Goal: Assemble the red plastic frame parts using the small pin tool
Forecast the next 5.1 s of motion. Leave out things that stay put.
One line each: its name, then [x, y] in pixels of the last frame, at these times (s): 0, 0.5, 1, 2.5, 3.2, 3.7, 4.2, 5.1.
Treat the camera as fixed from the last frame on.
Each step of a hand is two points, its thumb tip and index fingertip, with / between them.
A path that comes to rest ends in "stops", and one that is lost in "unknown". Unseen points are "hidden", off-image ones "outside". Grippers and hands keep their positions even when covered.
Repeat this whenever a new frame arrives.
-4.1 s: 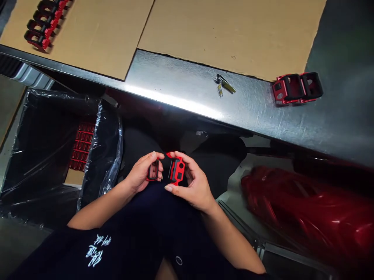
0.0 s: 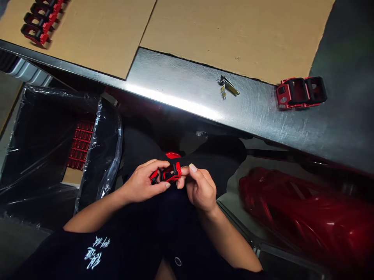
red and black plastic frame: [171, 172] [170, 173] [166, 168] [164, 173] [169, 177] [169, 177] [152, 166] [157, 176]
red and black plastic frame: [154, 177] [154, 174] [149, 171] hidden [153, 179] [155, 178] [141, 172] [144, 179]
left hand: [169, 183]/[170, 166] [165, 178]/[171, 165] [159, 175]/[165, 152] [169, 181]/[165, 160] [173, 195]/[160, 158] [169, 189]/[168, 154] [153, 189]/[158, 149] [161, 195]/[159, 156]
right hand: [190, 164]/[173, 177] [184, 173]/[174, 186] [169, 182]/[165, 182] [165, 181]/[166, 170] [176, 174]/[165, 175] [174, 173]/[171, 172] [213, 120]/[223, 109] [227, 95]/[240, 89]

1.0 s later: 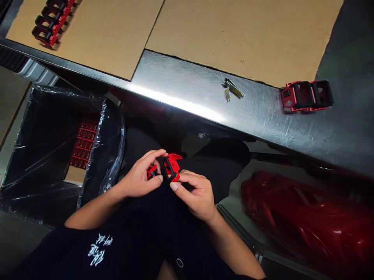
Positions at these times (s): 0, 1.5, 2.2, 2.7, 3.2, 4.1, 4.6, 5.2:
red and black plastic frame: [169, 169] [168, 173] [173, 177] [172, 178] [156, 166] [161, 176] [160, 180] [166, 184]
red and black plastic frame: [152, 171] hidden [156, 179] [158, 178] [145, 172] [148, 179] [146, 179] [151, 183]
metal nail clipper tool: [231, 89] [231, 89] [231, 89] [231, 89] [231, 89] [238, 93] [186, 177] [178, 193]
left hand: [162, 176]/[169, 152] [171, 181]/[168, 161] [175, 196]/[164, 158] [172, 190]/[172, 155] [156, 188]/[162, 149] [163, 196]/[163, 157] [160, 194]/[163, 158] [164, 196]/[171, 162]
right hand: [172, 183]/[168, 183] [168, 181]/[169, 171] [179, 175]/[168, 175] [177, 174]/[174, 173] [218, 123]/[228, 112] [232, 98]/[246, 92] [198, 176]/[193, 168] [178, 200]/[174, 200]

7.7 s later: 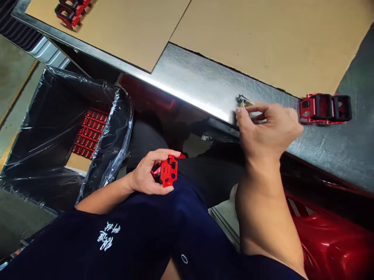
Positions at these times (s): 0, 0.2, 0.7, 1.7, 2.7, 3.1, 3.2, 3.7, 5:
red and black plastic frame: [168, 171] [169, 171] [179, 181] [178, 178] [171, 173] [181, 180] [181, 180] [180, 181] [176, 182]
red and black plastic frame: [156, 172] [156, 173] [165, 182] [165, 180] [158, 174] hidden hidden hidden hidden
metal nail clipper tool: [245, 103] [250, 91] [194, 188] [190, 188] [248, 88] stops
left hand: [174, 191]/[170, 157] [174, 190]/[170, 156] [177, 191]/[188, 159] [176, 188]/[190, 158] [177, 185]/[173, 154] [183, 186]/[189, 167] [184, 186]/[189, 166] [182, 186]/[189, 165] [179, 189]/[185, 164]
right hand: [240, 109]/[245, 110] [244, 97]/[247, 99] [191, 195]/[187, 194] [188, 193]/[183, 192] [186, 168]/[182, 162] [182, 174]/[178, 173] [182, 173]/[178, 172] [181, 175]/[177, 174] [179, 180]/[173, 177]

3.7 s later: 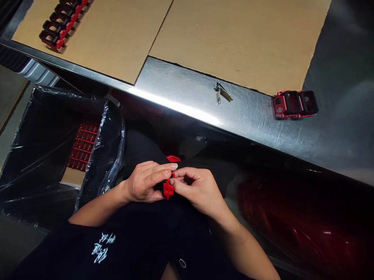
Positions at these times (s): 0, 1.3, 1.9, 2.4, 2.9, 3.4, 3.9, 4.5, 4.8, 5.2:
left hand: [172, 191]/[174, 170] [169, 194]/[170, 170] [170, 194]/[171, 170] [169, 194]/[172, 170] [170, 194]/[174, 169] [169, 194]/[174, 170] [169, 194]/[172, 168] [171, 196]/[170, 166] [171, 196]/[173, 171] [170, 199]/[171, 168]
right hand: [169, 180]/[166, 179] [168, 185]/[162, 182] [168, 185]/[161, 181] [169, 185]/[162, 183] [171, 185]/[163, 184] [172, 184]/[163, 183] [172, 179]/[168, 184] [171, 184]/[168, 183] [172, 185]/[167, 195] [172, 186]/[167, 195]

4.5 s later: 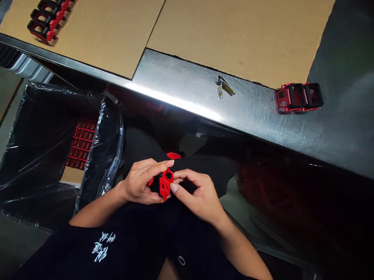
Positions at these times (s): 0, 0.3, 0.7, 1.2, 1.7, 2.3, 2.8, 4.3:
red and black plastic frame: [166, 184] [167, 188] [166, 186] [162, 179] [167, 177] [167, 174] [169, 173] [113, 163]
red and black plastic frame: [152, 183] [154, 186] [152, 184] [150, 176] [155, 177] [156, 174] [156, 172] [102, 168]
left hand: [172, 194]/[171, 164] [172, 194]/[174, 169] [171, 197]/[172, 165] [170, 201]/[165, 160] [174, 201]/[169, 159] [173, 195]/[168, 156] [173, 194]/[168, 156] [111, 175]/[117, 156]
right hand: [171, 182]/[169, 181] [172, 183]/[168, 193] [173, 184]/[168, 193] [196, 160]/[194, 154] [176, 185]/[163, 185] [171, 179]/[167, 184] [173, 179]/[172, 182] [151, 173]/[152, 156]

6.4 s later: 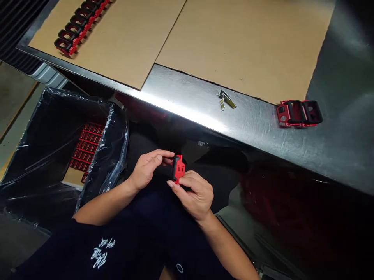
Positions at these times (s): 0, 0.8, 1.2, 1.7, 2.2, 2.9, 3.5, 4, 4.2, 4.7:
red and black plastic frame: [178, 170] [175, 175] [175, 175] [176, 179] [175, 175] [175, 174] [174, 176] [174, 176] [175, 174] [177, 173]
left hand: [164, 155]/[170, 157] [174, 191]/[182, 156] [176, 190]/[180, 157] [175, 195]/[182, 164] [175, 192]/[179, 160] [170, 187]/[181, 160] [171, 190]/[181, 160] [169, 187]/[185, 163] [169, 187]/[185, 161] [167, 167]/[169, 164]
right hand: [170, 180]/[173, 185] [169, 184]/[169, 188] [179, 187]/[176, 181] [193, 161]/[182, 177] [187, 174]/[178, 179] [176, 180]/[177, 183] [178, 180]/[176, 185] [173, 184]/[173, 185] [172, 183]/[174, 185] [176, 181]/[173, 182]

